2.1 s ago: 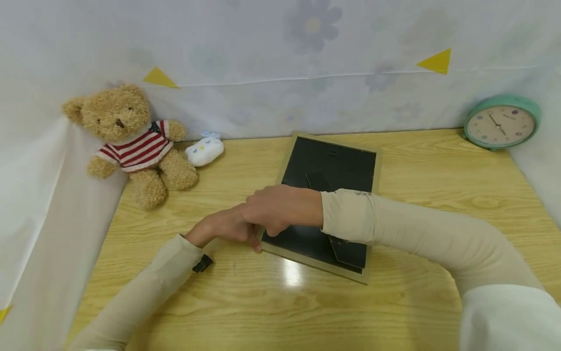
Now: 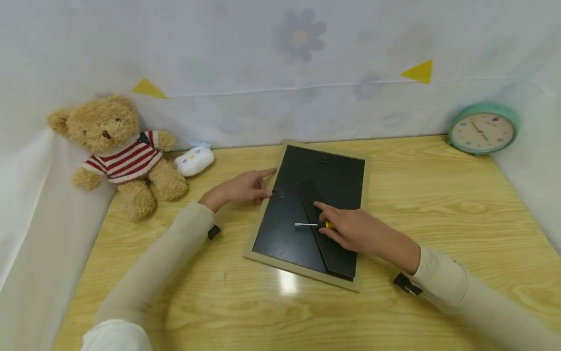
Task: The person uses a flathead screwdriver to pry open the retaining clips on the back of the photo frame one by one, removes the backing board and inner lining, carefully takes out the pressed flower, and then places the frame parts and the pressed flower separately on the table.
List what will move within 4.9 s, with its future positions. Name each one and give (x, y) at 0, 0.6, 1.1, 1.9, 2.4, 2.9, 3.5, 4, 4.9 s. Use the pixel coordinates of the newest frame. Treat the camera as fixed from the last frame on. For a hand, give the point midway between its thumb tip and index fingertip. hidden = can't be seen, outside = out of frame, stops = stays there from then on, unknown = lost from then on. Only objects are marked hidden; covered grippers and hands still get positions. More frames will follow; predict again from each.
wooden photo frame: (312, 213) (317, 219) (325, 229) (331, 237) stops
black backing board with stand: (313, 211) (318, 217) (325, 228) (330, 234) stops
yellow-handled flathead screwdriver: (326, 225) (330, 235) (333, 240) (313, 226) (311, 226) (310, 225) (307, 222) (301, 225) hidden
left hand: (277, 181) (277, 194) (280, 209) (279, 220) (280, 218) (280, 218) (279, 217) (279, 218) (278, 239)
right hand: (321, 221) (324, 230) (328, 240) (316, 231) (311, 230) (310, 230) (305, 229) (306, 228) (272, 235)

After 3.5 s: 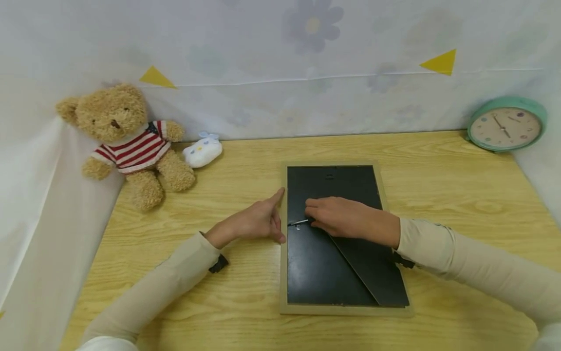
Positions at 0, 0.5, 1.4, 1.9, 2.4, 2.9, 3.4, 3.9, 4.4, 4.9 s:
yellow-handled flathead screwdriver: (316, 218) (310, 222) hidden hidden (308, 215) (327, 232) (327, 245) (333, 243) (343, 240) (353, 232)
left hand: (288, 212) (288, 213) (286, 235) (290, 231) (286, 194) (289, 168) (285, 172) (275, 181) (268, 192) (264, 208)
right hand: (314, 225) (315, 225) (280, 231) (275, 232) (305, 222) (323, 237) (325, 252) (332, 249) (342, 246) (353, 239)

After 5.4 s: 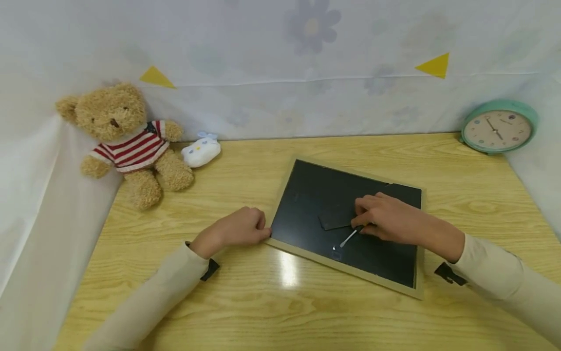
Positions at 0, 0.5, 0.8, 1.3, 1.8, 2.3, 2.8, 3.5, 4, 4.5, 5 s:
yellow-handled flathead screwdriver: (361, 226) (371, 223) (375, 223) (337, 209) (327, 199) (318, 203) (313, 204) hidden hidden hidden (389, 150)
left hand: (265, 234) (281, 259) (291, 267) (286, 218) unknown
right hand: (360, 232) (370, 229) (372, 232) (339, 217) (325, 208) (314, 210) (310, 210) (286, 208) (270, 205) (284, 200) (381, 157)

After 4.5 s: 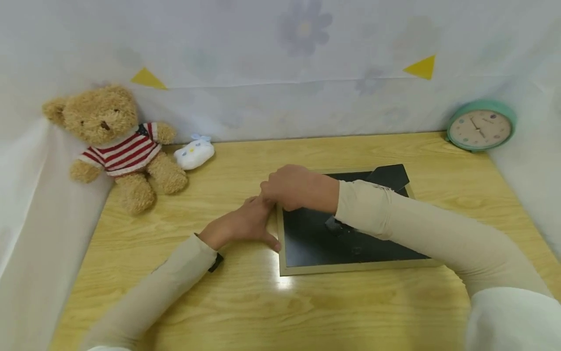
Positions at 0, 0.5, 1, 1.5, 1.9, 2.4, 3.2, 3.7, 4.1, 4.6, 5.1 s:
wooden photo frame: (354, 216) (353, 217) (353, 217) (353, 217) (353, 217) (353, 217) (350, 219) (337, 232) (333, 240) (336, 244) (326, 243)
black backing board with stand: (354, 215) (354, 215) (354, 215) (354, 215) (354, 215) (354, 215) (352, 218) (338, 230) (334, 239) (337, 242) (327, 242)
yellow-handled flathead screwdriver: hidden (382, 149) (431, 153) (431, 154) (430, 155) (433, 158) stops
right hand: (281, 200) (373, 156) (426, 151) (425, 151) (424, 151) (388, 176) (342, 219) (336, 229) (336, 233) (370, 238) (364, 246)

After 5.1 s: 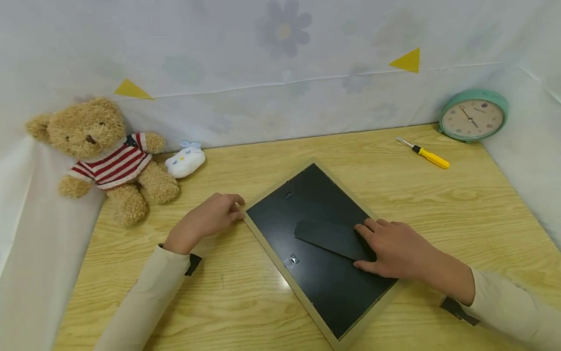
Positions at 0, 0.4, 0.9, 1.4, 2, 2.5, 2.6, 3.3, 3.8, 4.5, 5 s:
wooden photo frame: (321, 245) (313, 256) (311, 271) (312, 271) (312, 272) (311, 272) (311, 272) (313, 271) (313, 273) (313, 272) (305, 269)
black backing board with stand: (321, 244) (313, 255) (312, 270) (312, 270) (314, 270) (313, 266) (313, 266) (331, 235) (369, 207) (383, 205) (383, 194)
right hand: (359, 246) (342, 269) (331, 288) (332, 288) (332, 287) (335, 283) (335, 283) (363, 266) (412, 230) (413, 207) (411, 193)

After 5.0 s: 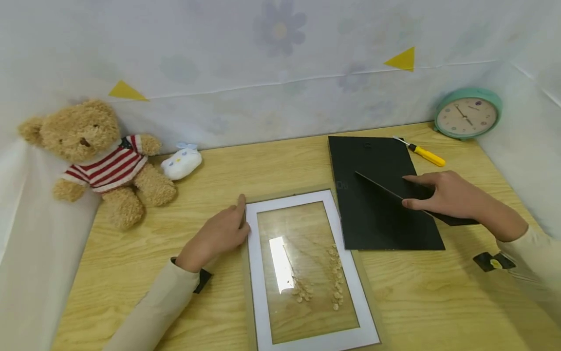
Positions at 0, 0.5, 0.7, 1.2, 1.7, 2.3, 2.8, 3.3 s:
black backing board with stand: (380, 192) (390, 182) (392, 180) stops
right hand: (407, 191) (414, 182) (416, 181) (413, 179) (411, 185) (393, 178) (319, 242) (317, 242)

